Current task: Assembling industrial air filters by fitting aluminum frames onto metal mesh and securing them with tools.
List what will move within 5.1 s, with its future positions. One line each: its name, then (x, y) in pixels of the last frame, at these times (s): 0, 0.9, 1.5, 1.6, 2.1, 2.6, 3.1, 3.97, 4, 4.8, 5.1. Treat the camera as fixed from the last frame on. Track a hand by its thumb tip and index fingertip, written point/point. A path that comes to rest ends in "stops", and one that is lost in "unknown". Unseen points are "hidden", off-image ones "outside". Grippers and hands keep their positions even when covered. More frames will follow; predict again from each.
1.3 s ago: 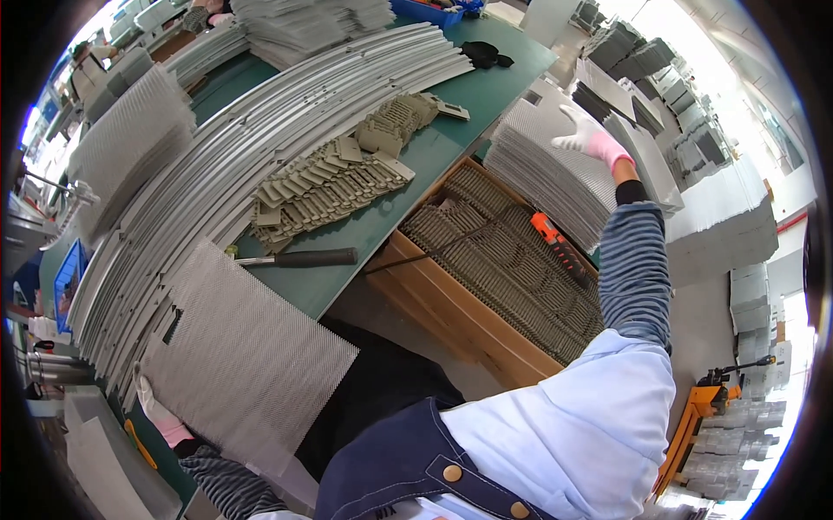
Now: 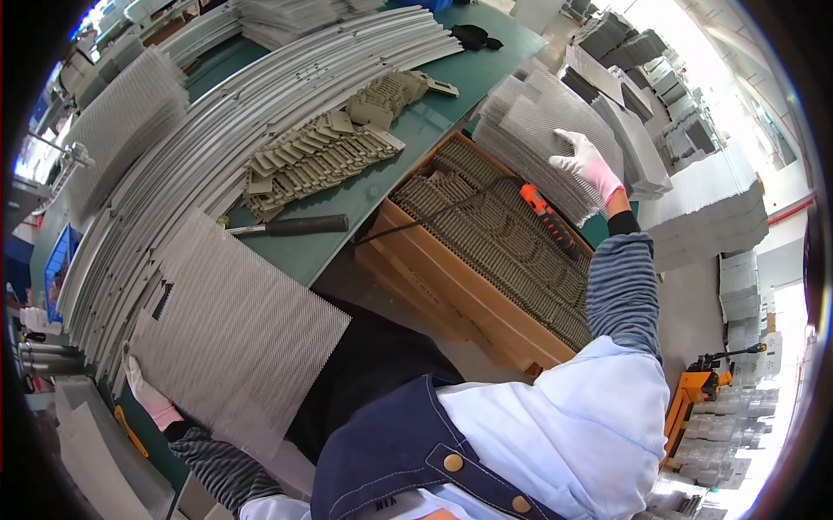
notched metal mesh sheet: (553, 140) (224, 345) (240, 343) (243, 342) (206, 348) (282, 405) (286, 376) (296, 368) (297, 367) (289, 388) (286, 387)
left hand: (127, 358)/(126, 340) (140, 367)/(139, 350) (137, 348)/(134, 332) (140, 345)/(139, 330) (109, 384)/(105, 371) (168, 420)/(157, 397) (229, 359)/(223, 348) (237, 338)/(230, 334) (239, 335)/(232, 331) (243, 337)/(221, 302) (246, 339)/(231, 305)
right hand: (548, 159)/(556, 128) (233, 241)/(219, 228) (258, 234)/(248, 225) (258, 235)/(251, 224) (256, 306)/(246, 284) (312, 274)/(295, 260) (255, 269)/(256, 270) (331, 114)/(340, 102) (335, 113)/(343, 101) (207, 305)/(203, 297) (206, 308)/(205, 304)

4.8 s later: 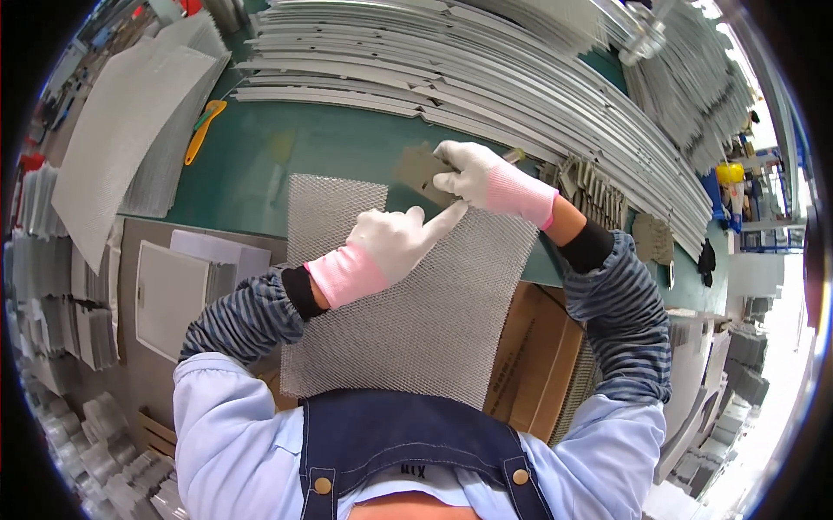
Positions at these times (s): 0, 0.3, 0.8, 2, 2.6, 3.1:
notched metal mesh sheet: (397, 305) (389, 298) (393, 298) (368, 304) (382, 292) (388, 287)
olive-gray plastic latch plate: (424, 173) (419, 179) (428, 192) (417, 208) (402, 191) (387, 202)
left hand: (424, 232)/(460, 198) (421, 235)/(454, 205) (387, 207)/(389, 193) (385, 193)/(397, 180) (348, 223)/(342, 166) (260, 180)/(279, 180)
right hand: (438, 177)/(435, 165) (434, 177)/(430, 170) (444, 193)/(432, 187) (422, 247)/(427, 225) (395, 227)/(409, 170) (457, 156)/(430, 138)

